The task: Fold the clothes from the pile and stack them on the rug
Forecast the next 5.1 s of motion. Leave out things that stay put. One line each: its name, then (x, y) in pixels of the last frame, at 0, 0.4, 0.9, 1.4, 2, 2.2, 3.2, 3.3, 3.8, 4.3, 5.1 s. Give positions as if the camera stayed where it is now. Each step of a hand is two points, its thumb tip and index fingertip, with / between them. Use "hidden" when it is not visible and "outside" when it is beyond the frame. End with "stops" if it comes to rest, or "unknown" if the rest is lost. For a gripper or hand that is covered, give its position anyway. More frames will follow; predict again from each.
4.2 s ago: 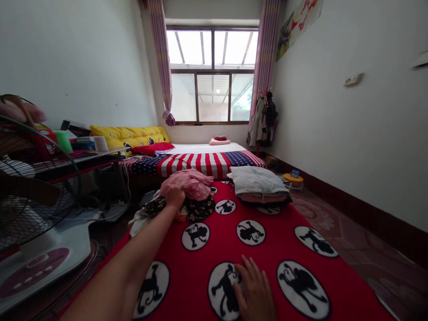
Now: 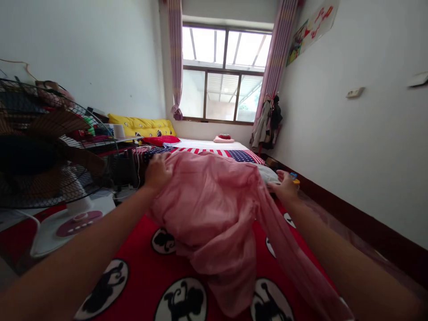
pink long-sleeved garment: (213, 210) (211, 221) (208, 206) (219, 210) (209, 219) (209, 221) (210, 246) (210, 245) (213, 241) (205, 244) (211, 238)
left hand: (174, 167)/(174, 159) (177, 254)/(177, 255) (197, 231)/(191, 212) (182, 181)/(180, 180) (217, 261)/(223, 237) (202, 248)/(210, 240) (164, 247)/(173, 244) (174, 241)/(181, 239) (172, 293)/(188, 253) (168, 221)/(159, 213) (204, 206)/(208, 202)
right hand: (267, 180)/(273, 174) (241, 313)/(228, 286) (256, 215)/(255, 211) (276, 224)/(276, 221) (263, 242)/(256, 231) (262, 243)/(258, 230) (276, 282)/(281, 294) (274, 271)/(282, 288) (294, 226)/(289, 227) (250, 221)/(253, 229) (227, 207)/(223, 202)

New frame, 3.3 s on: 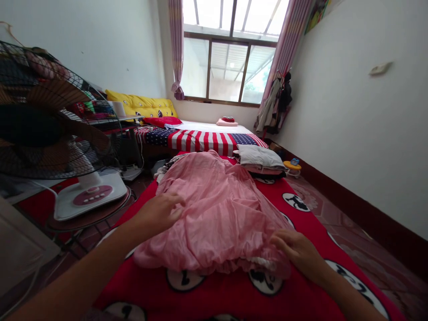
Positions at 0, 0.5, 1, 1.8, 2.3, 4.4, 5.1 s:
left hand: (180, 210)/(186, 210) (180, 252)/(192, 223) (173, 196)/(164, 190) (207, 184)/(211, 181) (203, 182)/(203, 173) (206, 248)/(212, 242) (212, 259)/(218, 250)
right hand: (270, 237)/(275, 251) (291, 204)/(286, 205) (250, 199)/(252, 206) (228, 187)/(225, 182) (241, 184)/(243, 178) (244, 243)/(241, 237) (227, 251)/(224, 247)

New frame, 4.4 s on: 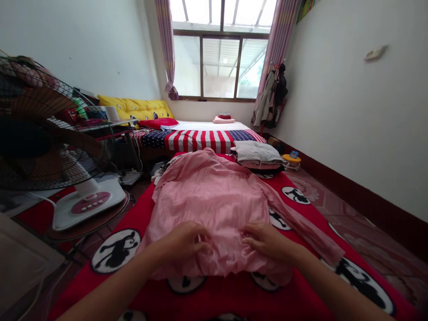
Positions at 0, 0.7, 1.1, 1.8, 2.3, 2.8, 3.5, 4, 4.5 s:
pink long-sleeved garment: (214, 212) (212, 214) (210, 215) (215, 218) (213, 211) (207, 208) (218, 204) (223, 205) (219, 210)
left hand: (205, 247)/(211, 241) (211, 258)/(218, 248) unknown
right hand: (243, 240)/(241, 234) (227, 249)/(224, 245) (228, 230)/(228, 236) (254, 223)/(264, 211) (230, 210)/(238, 199) (237, 208)/(238, 200) (236, 208)/(238, 200) (239, 205)/(241, 202) (227, 193)/(232, 190)

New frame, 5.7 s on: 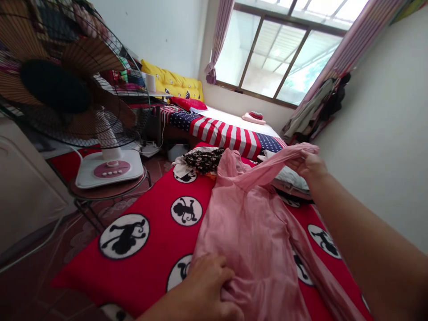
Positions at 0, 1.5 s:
left hand: (237, 312)/(236, 290) (222, 187)/(226, 188)
right hand: (300, 153)/(294, 149) (255, 270)/(242, 255)

